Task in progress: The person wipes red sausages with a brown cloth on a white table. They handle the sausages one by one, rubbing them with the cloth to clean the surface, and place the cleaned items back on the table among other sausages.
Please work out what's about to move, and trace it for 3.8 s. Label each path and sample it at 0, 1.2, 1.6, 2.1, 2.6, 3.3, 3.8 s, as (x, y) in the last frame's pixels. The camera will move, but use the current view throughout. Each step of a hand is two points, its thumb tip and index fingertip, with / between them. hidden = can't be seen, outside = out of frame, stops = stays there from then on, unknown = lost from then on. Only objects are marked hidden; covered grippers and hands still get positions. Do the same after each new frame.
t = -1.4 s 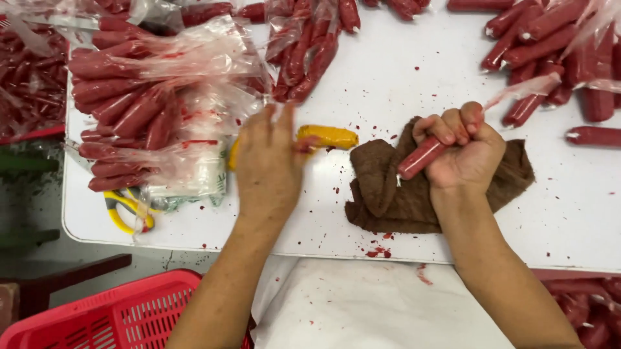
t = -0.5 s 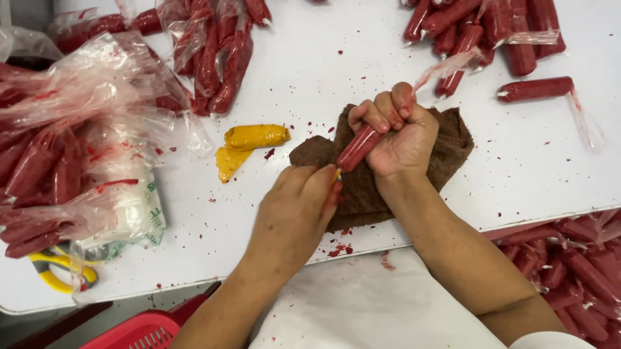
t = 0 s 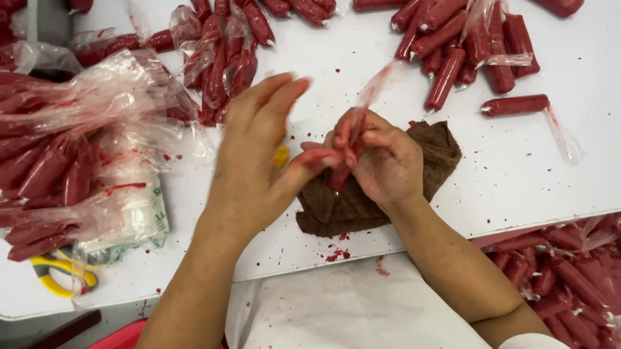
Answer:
red sausage in plastic casing: (342, 167) (331, 176) (309, 181) (310, 228) (286, 216) (357, 197) (374, 171)
small yellow wrapped roll: hidden (237, 194) (237, 194) (237, 194) (237, 194) (237, 194) (272, 167)
left hand: (332, 154)/(307, 87) (318, 173)/(338, 179) (230, 225)/(241, 166) (296, 273)/(313, 278) (324, 196)/(334, 217) (317, 194)/(322, 186) (278, 176)/(271, 146)
right hand: (367, 139)/(348, 143) (331, 174)/(323, 181) (315, 186)/(302, 188) (332, 269)/(323, 270) (322, 183)/(324, 181) (373, 199)/(363, 199) (383, 164)/(386, 159)

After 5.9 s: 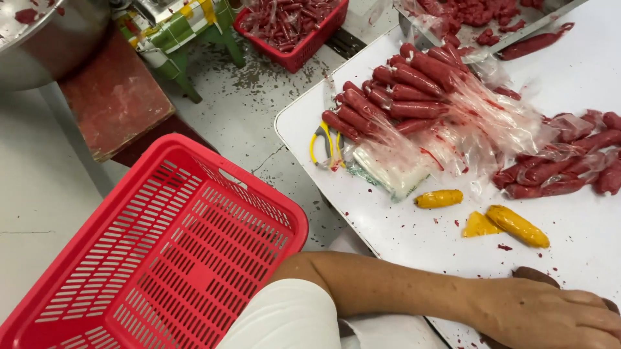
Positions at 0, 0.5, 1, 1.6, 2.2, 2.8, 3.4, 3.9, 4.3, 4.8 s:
brown cloth: (536, 278) (527, 286) (546, 279) outside stops
red sausage in plastic casing: hidden hidden hidden hidden outside (592, 323) (603, 320) (598, 305) (543, 302) (523, 341)
left hand: outside outside outside outside (616, 298)/outside outside outside outside (487, 332)/(478, 338) (537, 319)/(545, 332)

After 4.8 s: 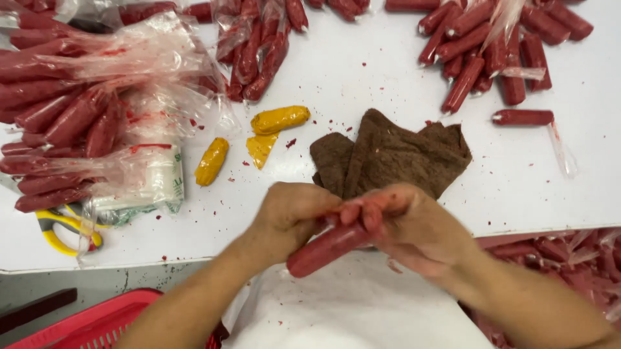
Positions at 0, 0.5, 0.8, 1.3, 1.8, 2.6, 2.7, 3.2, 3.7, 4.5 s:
red sausage in plastic casing: (328, 247) (324, 135) (337, 144) (368, 159) (363, 162) (345, 193) (344, 194) (347, 179) (360, 162) hidden
left hand: (331, 208)/(343, 210) (361, 159)/(363, 176) (351, 182)/(353, 194) (374, 198)/(364, 116) (327, 131)/(367, 132) (369, 204)/(343, 185) (367, 210)/(338, 187) (364, 189)/(340, 174) (350, 180)/(329, 140) outside
right hand: (374, 230)/(366, 225) (362, 145)/(360, 149) (367, 182)/(371, 191) (386, 153)/(383, 152) (396, 152)/(391, 133) (364, 194)/(341, 189) (361, 194)/(338, 191) (358, 188)/(342, 171) (354, 168)/(381, 147) (462, 66)/(484, 13)

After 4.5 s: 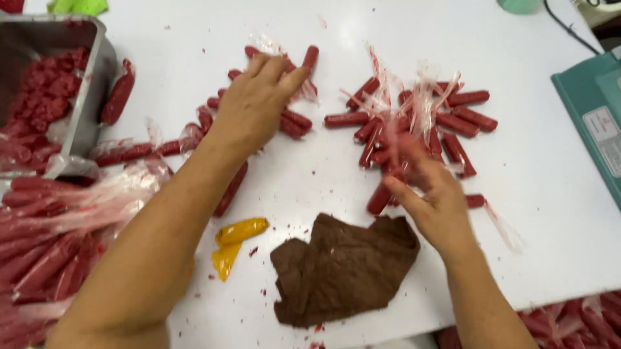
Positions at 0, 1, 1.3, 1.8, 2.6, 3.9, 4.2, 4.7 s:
red sausage in plastic casing: hidden (393, 180) (405, 156) (404, 151) stops
red sausage in plastic casing: hidden hidden hidden (315, 99) (309, 229) (327, 287) outside (298, 252)
left hand: (275, 93)/(302, 71) (311, 114)/(318, 88) (294, 89)/(304, 84) (314, 112)/(309, 84) (320, 185)/(334, 190) outside (315, 339)/(305, 334) (330, 276)/(333, 293)
right hand: (386, 181)/(395, 140) (397, 146)/(383, 148) (387, 170)/(401, 140) (357, 188)/(347, 174) (316, 214)/(306, 215) (326, 332)/(318, 340) outside (319, 261)/(320, 259)

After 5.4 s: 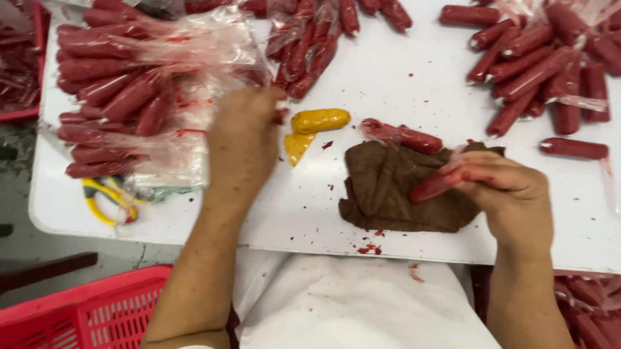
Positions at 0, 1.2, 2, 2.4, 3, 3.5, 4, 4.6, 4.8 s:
small yellow wrapped roll: hidden (422, 170) (319, 126) (273, 107) stops
red sausage in plastic casing: (434, 184) (464, 175) (471, 193) (444, 182) (430, 195) (440, 195) (445, 181) (521, 64) (421, 67)
red sausage in plastic casing: (411, 139) (411, 139) (411, 139) (411, 139) (411, 139) (411, 139) (411, 139) (411, 139) (394, 132)
left hand: (271, 129)/(283, 97) (447, 179)/(448, 158) (374, 165)/(337, 81) (422, 219)/(432, 196) (433, 233)/(429, 208) (417, 198)/(417, 195) (428, 185)/(438, 190) (371, 112)/(391, 61) (352, 134)/(364, 104)
right hand: (449, 186)/(454, 174) (449, 163)/(448, 158) (457, 205)/(455, 207) (433, 213)/(423, 222) (424, 199)/(421, 190) (429, 186)/(432, 177) (426, 185)/(410, 162) (457, 121)/(461, 80) (392, 129)/(387, 90)

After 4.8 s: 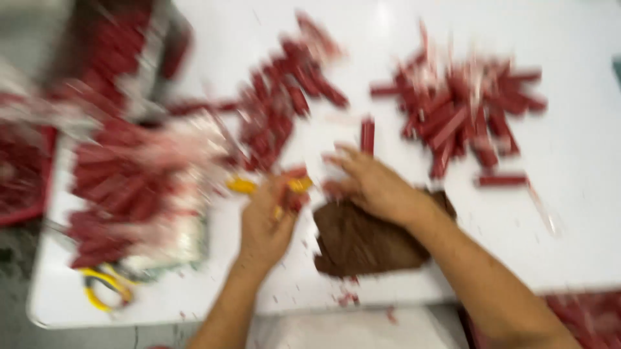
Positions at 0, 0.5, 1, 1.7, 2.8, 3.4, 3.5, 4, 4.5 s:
red sausage in plastic casing: (340, 189) (344, 188) (342, 191) (342, 233) (336, 234) (329, 241) (330, 247) (319, 238) (326, 308)
left hand: (296, 200)/(301, 175) (363, 200)/(360, 190) (342, 218)/(321, 159) (376, 156)/(341, 181) (339, 288)/(341, 309) (300, 230)/(285, 241) (289, 240)/(287, 246) (308, 293)/(304, 312) (305, 286)/(327, 275)
right hand: (336, 188)/(324, 158) (351, 149)/(339, 144) (348, 171)/(332, 156) (345, 217)/(341, 227) (337, 272)/(326, 270) (332, 230)/(339, 251) (320, 240)/(335, 255) (328, 282)/(310, 279) (339, 278)/(342, 279)

